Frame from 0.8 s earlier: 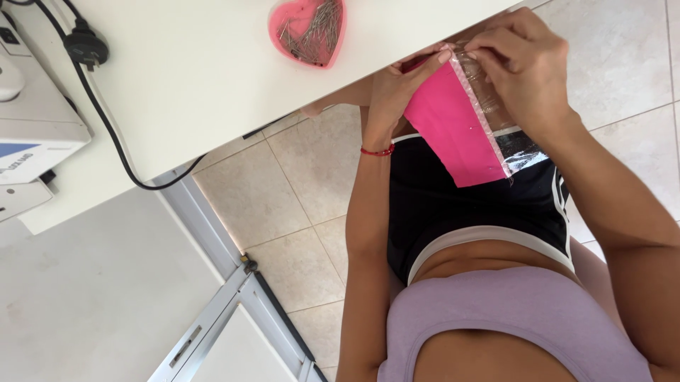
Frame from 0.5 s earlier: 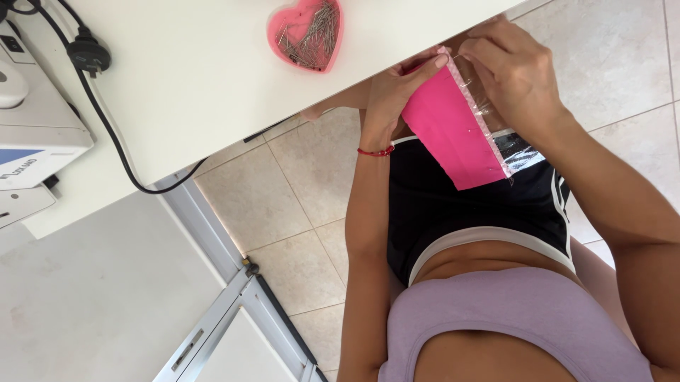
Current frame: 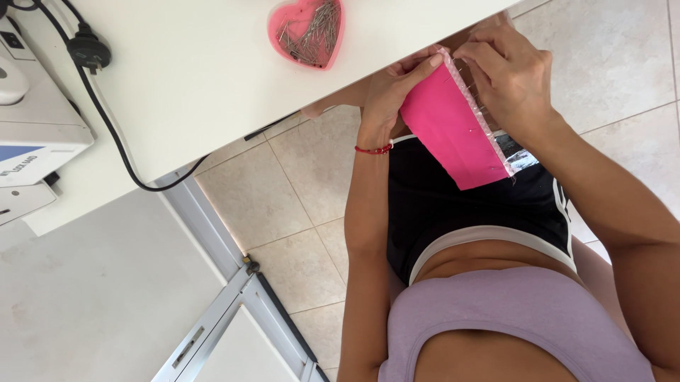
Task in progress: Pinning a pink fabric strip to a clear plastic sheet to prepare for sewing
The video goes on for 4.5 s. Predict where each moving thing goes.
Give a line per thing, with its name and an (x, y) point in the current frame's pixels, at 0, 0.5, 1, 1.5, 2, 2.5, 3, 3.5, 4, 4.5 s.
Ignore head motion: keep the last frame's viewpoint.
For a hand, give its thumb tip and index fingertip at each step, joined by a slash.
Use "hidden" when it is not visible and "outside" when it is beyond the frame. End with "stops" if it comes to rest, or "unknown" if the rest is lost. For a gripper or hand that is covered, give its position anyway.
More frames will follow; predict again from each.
pink and floral fabric panel with clear plastic sheet: (467, 115) (465, 117) (474, 111) (483, 109) (551, 122) outside (679, 227) (579, 177) (491, 71) (494, 60)
left hand: (440, 58)/(442, 51) (439, 58)/(442, 49) (432, 60)/(432, 50) (430, 127)/(431, 117) (565, 134)/(560, 117) (647, 125)/(632, 4) (512, 253)/(467, 273) (455, 172)/(462, 145) (393, 75)/(399, 83) (525, 47)/outside
right hand: (469, 41)/(463, 48) (459, 45)/(457, 53) (497, 71)/(481, 62) (511, 136)/(514, 92) (593, 181)/(599, 140) outside outside outside/(676, 142) outside outside

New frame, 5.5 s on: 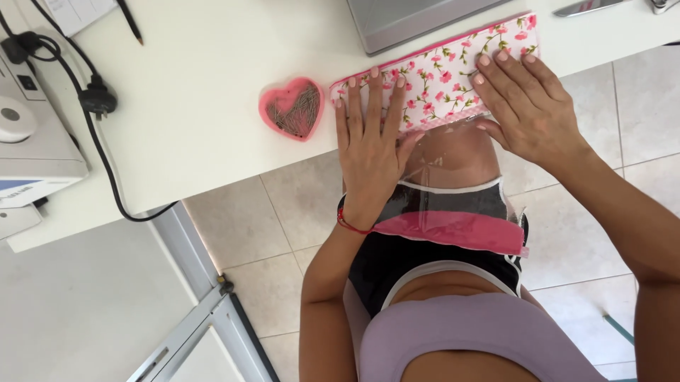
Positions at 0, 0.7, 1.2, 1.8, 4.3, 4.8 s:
pink and floral fabric panel with clear plastic sheet: (444, 138) (441, 144) (444, 146) (483, 226) hidden hidden
left hand: (427, 130)/(401, 82) (356, 153)/(364, 141) (364, 147)/(377, 146) (379, 230)/(385, 228) (345, 49)/(319, 31) outside
right hand: (473, 126)/(472, 76) (521, 97)/(523, 97) (522, 92)/(525, 100) (581, 188)/(571, 177) unknown

